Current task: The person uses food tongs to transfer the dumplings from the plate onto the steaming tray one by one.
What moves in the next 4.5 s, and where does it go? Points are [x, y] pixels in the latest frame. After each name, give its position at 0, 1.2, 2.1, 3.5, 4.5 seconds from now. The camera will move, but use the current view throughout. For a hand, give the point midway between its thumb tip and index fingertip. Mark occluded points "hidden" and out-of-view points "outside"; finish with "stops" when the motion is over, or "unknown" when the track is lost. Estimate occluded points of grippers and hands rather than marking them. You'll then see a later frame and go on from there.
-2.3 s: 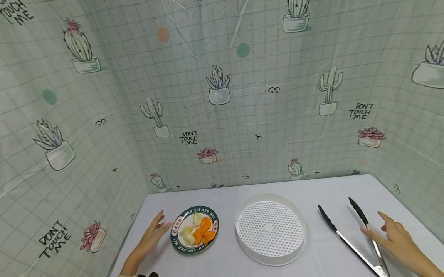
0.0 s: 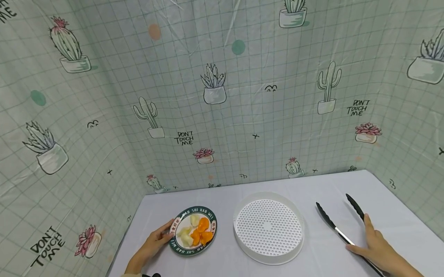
black-tipped metal tongs: [350, 240] [343, 225] [308, 222] [238, 241] [227, 246]
right hand: [357, 226] [352, 213] [317, 209] [238, 233] [226, 240]

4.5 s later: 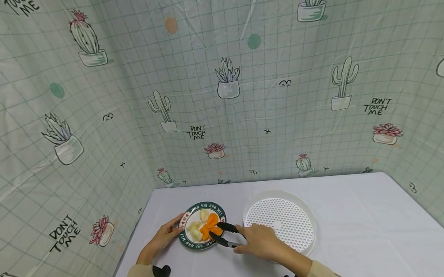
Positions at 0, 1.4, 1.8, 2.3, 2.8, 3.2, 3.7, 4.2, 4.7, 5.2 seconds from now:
black-tipped metal tongs: [237, 243] [241, 230] [247, 222] [264, 217] [281, 216] [287, 215] [288, 214] [289, 216] [291, 216] [288, 214]
orange dumpling: [216, 231] [220, 218] [225, 210] [240, 202] [257, 201] [264, 202] [267, 203] [268, 205] stops
right hand: [236, 238] [240, 225] [248, 218] [264, 212] [281, 212] [287, 213] [289, 211] [290, 213] [292, 213] [289, 210]

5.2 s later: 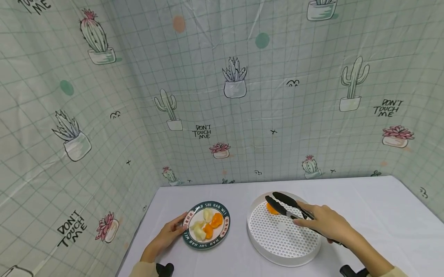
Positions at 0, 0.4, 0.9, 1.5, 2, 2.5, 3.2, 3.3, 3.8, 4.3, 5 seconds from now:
black-tipped metal tongs: [293, 215] [280, 218] [252, 226] [228, 237] [215, 246] [214, 251] [213, 253] [213, 253] [213, 248] [216, 246] [239, 239]
pale yellow dumpling: [200, 234] [200, 234] [200, 234] [200, 234] [200, 234] [200, 234] [199, 235] [199, 234] [199, 229] [196, 224] [216, 213]
right hand: [295, 212] [280, 212] [252, 218] [228, 231] [218, 239] [217, 245] [216, 247] [216, 248] [216, 242] [217, 240] [240, 234]

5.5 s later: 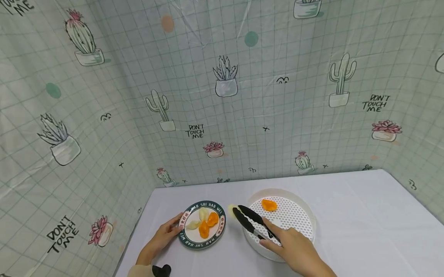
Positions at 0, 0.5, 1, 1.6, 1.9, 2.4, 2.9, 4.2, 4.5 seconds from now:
black-tipped metal tongs: [260, 235] [277, 233] [278, 231] [277, 230] [278, 228] [268, 226] [245, 234] [220, 245] [220, 245]
pale yellow dumpling: [234, 209] [250, 211] [255, 214] stops
right hand: [261, 228] [277, 227] [278, 226] [277, 224] [279, 222] [269, 219] [247, 226] [223, 237] [222, 237]

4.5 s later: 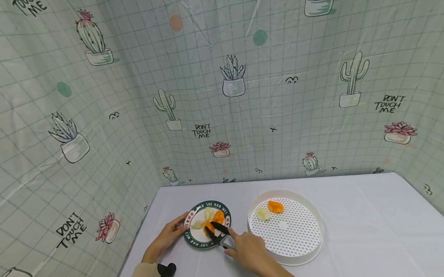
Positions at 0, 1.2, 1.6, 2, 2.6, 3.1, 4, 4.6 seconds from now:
black-tipped metal tongs: [225, 245] [238, 234] [252, 232] [272, 234] [288, 245] [289, 248] [288, 249] [281, 239]
orange dumpling: [210, 228] [215, 211] [226, 207] [243, 209] [258, 222] [261, 229] stops
right hand: [227, 238] [238, 226] [253, 224] [272, 226] [288, 237] [289, 241] [287, 242] [281, 230]

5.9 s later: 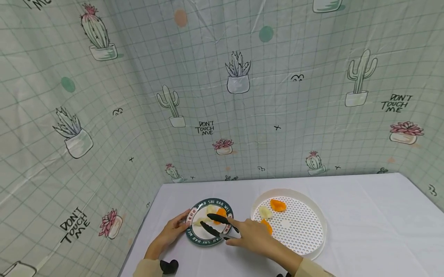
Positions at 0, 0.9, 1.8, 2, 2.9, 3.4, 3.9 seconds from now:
black-tipped metal tongs: [226, 236] [218, 234] [215, 238] [216, 239] [219, 240] [221, 237] [222, 235]

